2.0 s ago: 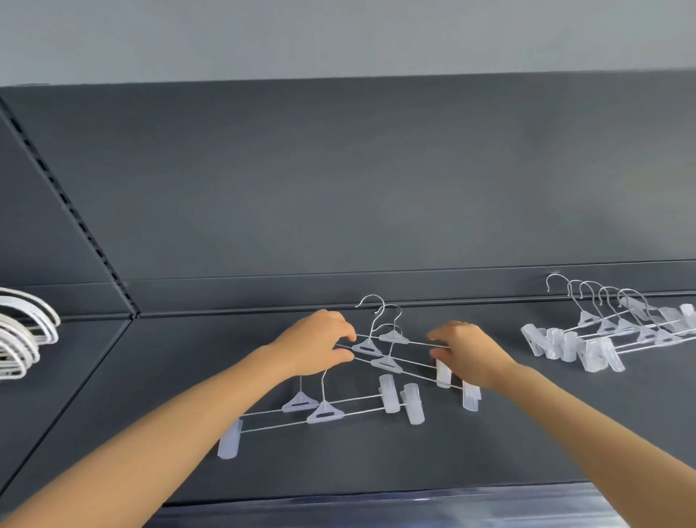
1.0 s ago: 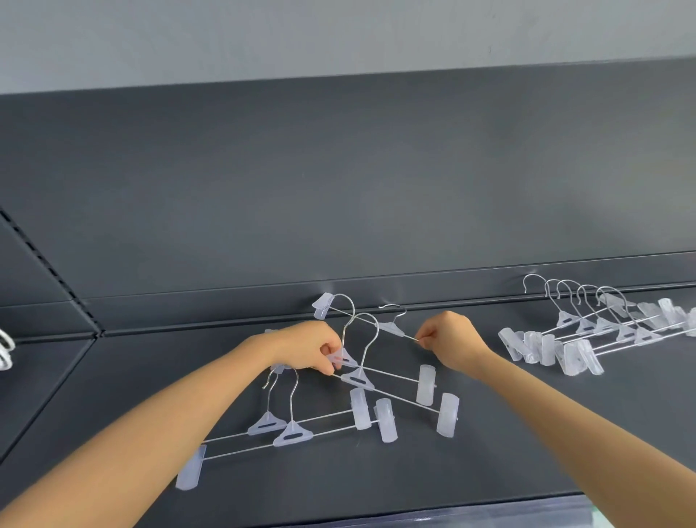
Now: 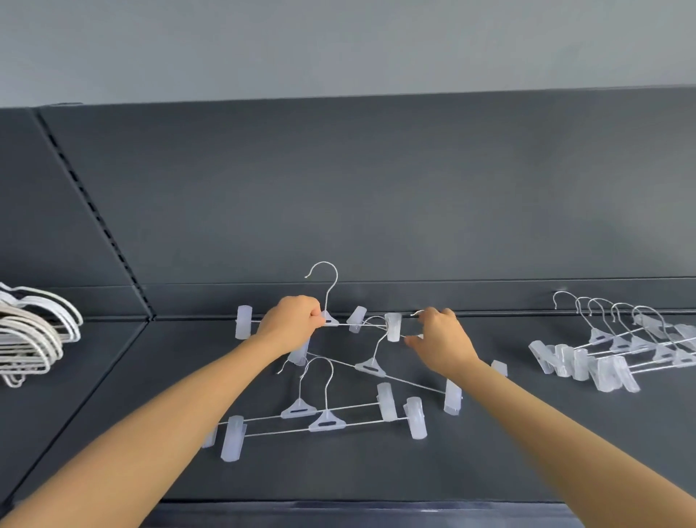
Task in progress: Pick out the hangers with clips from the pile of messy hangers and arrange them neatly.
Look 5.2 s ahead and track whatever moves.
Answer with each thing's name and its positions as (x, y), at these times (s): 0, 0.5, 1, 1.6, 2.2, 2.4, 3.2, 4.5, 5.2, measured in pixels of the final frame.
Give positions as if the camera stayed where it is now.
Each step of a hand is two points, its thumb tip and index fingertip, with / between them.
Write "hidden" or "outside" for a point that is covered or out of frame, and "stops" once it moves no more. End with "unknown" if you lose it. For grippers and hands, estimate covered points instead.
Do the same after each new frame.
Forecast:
clip hanger with frosted clips: (327, 319) (315, 319) (282, 310) (340, 424) (333, 419) (328, 406) (327, 398) (327, 398) (330, 388)
clip hanger with frosted clips: (371, 367) (363, 361) (386, 347) (411, 334) (390, 351) (386, 350) (378, 370) (339, 402) (337, 392)
clip hanger with frosted clips: (327, 421) (327, 421) (327, 421) (327, 421) (317, 412) (309, 398) (307, 401) (313, 392) (316, 391)
clip hanger with frosted clips: (299, 409) (299, 409) (299, 409) (299, 409) (299, 409) (289, 396) (290, 392) (296, 385) (299, 386)
left hand: (310, 317)/(307, 325) (296, 320)/(294, 330) (272, 308)/(270, 320) (338, 423)/(325, 426) (331, 441)/(316, 440) (322, 433)/(308, 429) (299, 421)/(295, 409) (292, 389)/(285, 396) (285, 399)/(291, 390)
right hand: (408, 335)/(422, 325) (375, 358)/(373, 361) (398, 339)/(400, 350) (415, 333)/(421, 341) (395, 352)/(402, 358) (390, 351)/(396, 356) (381, 382)/(384, 373) (344, 403)/(338, 373) (355, 382)/(353, 383)

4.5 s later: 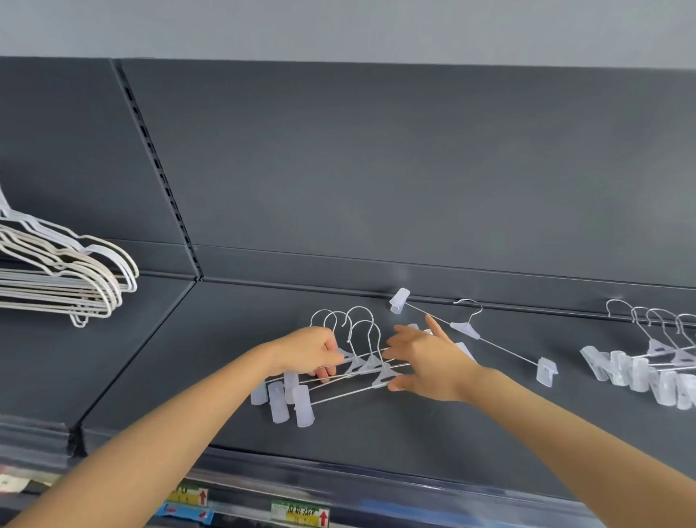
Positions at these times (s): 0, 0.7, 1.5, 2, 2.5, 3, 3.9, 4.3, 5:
clip hanger with frosted clips: (371, 366) (373, 363) (408, 371) (476, 376) (672, 425) outside outside outside outside
clip hanger with frosted clips: (385, 377) (382, 368) (420, 377) (488, 384) (683, 437) outside outside outside outside
clip hanger with frosted clips: (357, 365) (358, 364) (363, 365) (404, 326) (561, 353) outside outside outside outside
clip hanger with frosted clips: (341, 356) (343, 357) (348, 352) (386, 313) (543, 337) outside outside outside outside
left hand: (336, 359)/(329, 365) (328, 368)/(334, 360) (333, 374)/(336, 357) (378, 337)/(380, 319) (534, 362)/(534, 339) outside outside outside outside
right hand: (387, 379)/(380, 350) (397, 361)/(395, 361) (448, 384)/(432, 372) (509, 397)/(500, 379) outside outside outside outside outside

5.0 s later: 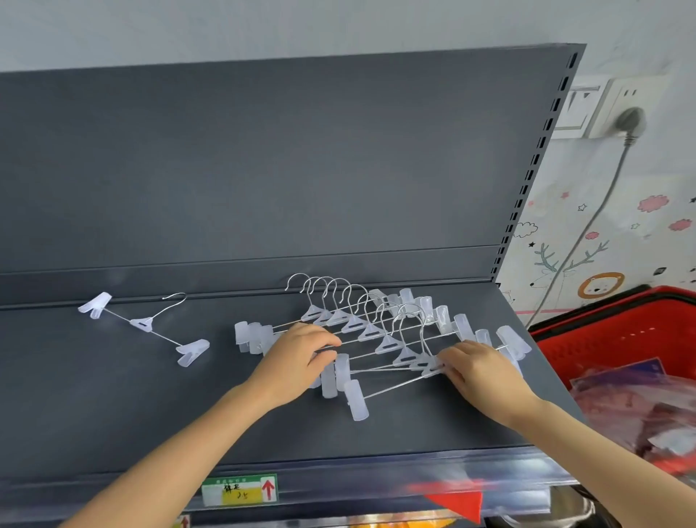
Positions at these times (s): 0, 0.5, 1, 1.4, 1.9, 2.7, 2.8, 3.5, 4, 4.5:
clip hanger with frosted clips: (433, 368) (438, 366) (441, 373) (435, 364) (441, 363) (450, 359) (448, 366) (450, 375) (444, 373) (438, 367)
left hand: (332, 345)/(341, 337) (350, 354)/(361, 345) (331, 351)/(351, 336) (353, 367)/(352, 348) (348, 357)/(356, 352) (378, 354)/(366, 362) (376, 355)/(363, 376) (393, 391)/(397, 350) (397, 393)/(396, 340) (413, 385)/(413, 337)
right hand: (446, 372)/(446, 368) (450, 365)/(448, 366) (453, 368)/(445, 370) (449, 365)/(448, 365) (451, 370)/(453, 368) (450, 370)/(466, 371) (450, 376)/(462, 374) (449, 380)/(464, 381) (450, 376)/(465, 378) (445, 369)/(446, 348)

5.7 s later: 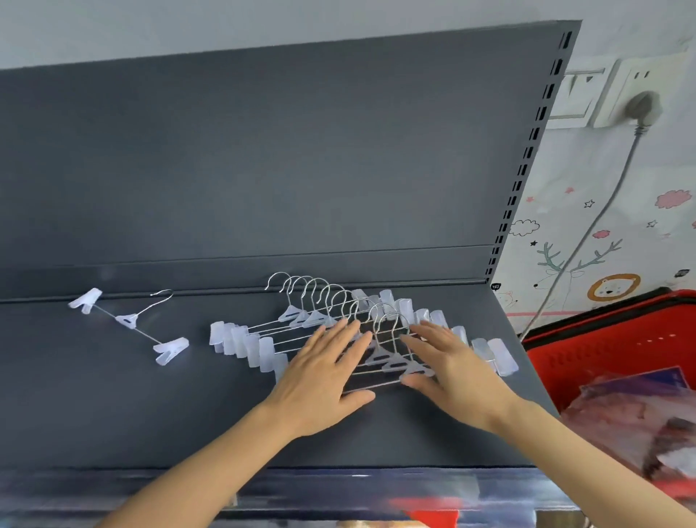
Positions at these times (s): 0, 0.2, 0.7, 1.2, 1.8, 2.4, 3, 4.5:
clip hanger with frosted clips: (127, 321) (127, 321) (127, 321) (121, 322) (168, 304) (393, 346) (450, 383) (451, 377)
left hand: (372, 385)/(369, 325) (325, 384)/(314, 324) (124, 358)/(124, 321) (72, 366)/(78, 324) (82, 343)/(99, 289) (281, 368)/(298, 301) (341, 361)/(344, 328) (338, 371)/(347, 339)
right hand: (405, 379)/(405, 343) (351, 374)/(348, 331) (176, 355)/(180, 330) (143, 334)/(133, 331) (197, 326)/(185, 333) (434, 364)/(416, 360) (499, 390)/(479, 391) (441, 380)/(462, 371)

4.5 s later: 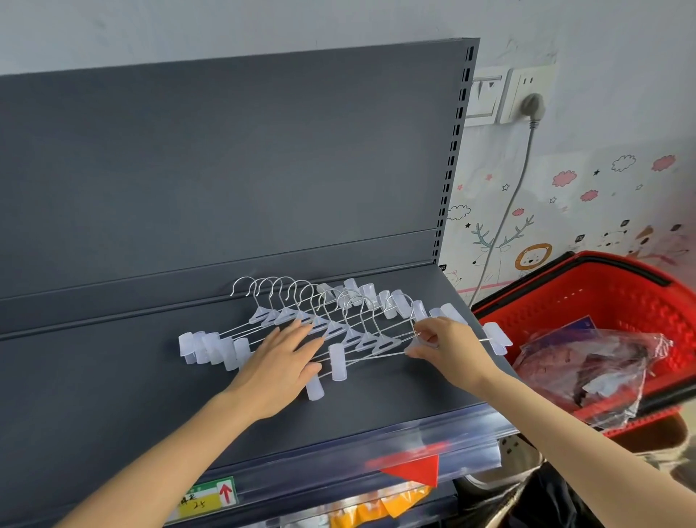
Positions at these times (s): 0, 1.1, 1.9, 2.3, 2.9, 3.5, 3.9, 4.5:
clip hanger with frosted clips: (418, 345) (411, 332) (407, 321) (406, 322) (405, 335) (402, 344) (401, 344) (394, 348)
left hand: (317, 356)/(322, 326) (333, 341)/(324, 355) (324, 316)/(335, 362) (316, 310)/(340, 365) (341, 382)/(340, 334) (344, 368)/(345, 327) (318, 331)/(301, 305) (295, 340)/(277, 305)
right hand: (410, 348)/(426, 338) (403, 339)/(407, 324) (400, 327)/(401, 311) (398, 325)/(399, 307) (403, 337)/(424, 338) (396, 352)/(398, 329) (385, 354)/(392, 303) (371, 356)/(383, 311)

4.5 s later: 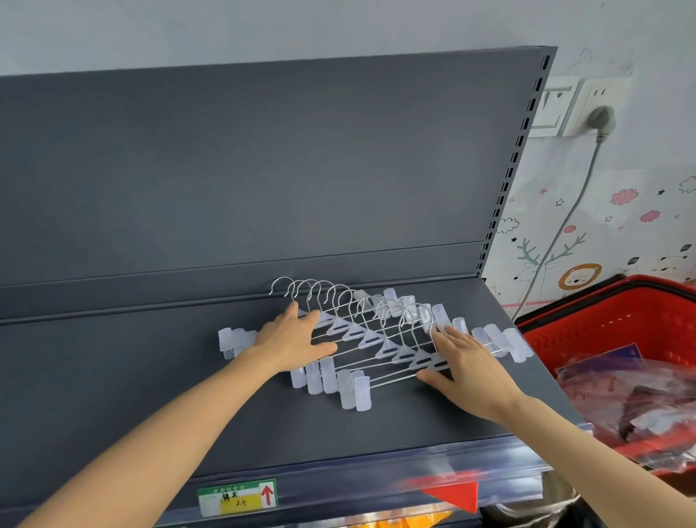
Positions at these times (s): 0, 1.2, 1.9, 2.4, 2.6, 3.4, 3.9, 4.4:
clip hanger with frosted clips: (437, 363) (342, 376) (343, 335) (348, 332) (347, 330) (327, 339) stops
clip hanger with frosted clips: (421, 359) (327, 374) (328, 340) (334, 337) (333, 336) (312, 343) stops
clip hanger with frosted clips: (405, 355) (308, 371) (312, 343) (318, 341) (318, 340) (298, 344) stops
clip hanger with frosted clips: (388, 348) (292, 366) (296, 344) (303, 343) (303, 342) (279, 344) stops
stack of clip hangers: (338, 326) (238, 346) (242, 345) (249, 346) (250, 346) (225, 352) (228, 351) (223, 354)
left hand: (336, 345)/(318, 307) (239, 364)/(228, 327) (245, 360)/(215, 339) (253, 363)/(218, 344) (245, 355)/(217, 346) (231, 379)/(233, 352) (231, 380)/(233, 355) (229, 373)/(228, 340)
right hand: (415, 369)/(427, 323) (318, 387)/(338, 343) (329, 350)/(328, 310) (338, 346)/(336, 318) (338, 344)/(334, 314) (311, 356)/(318, 312) (311, 357)/(319, 318) (308, 348)/(315, 305)

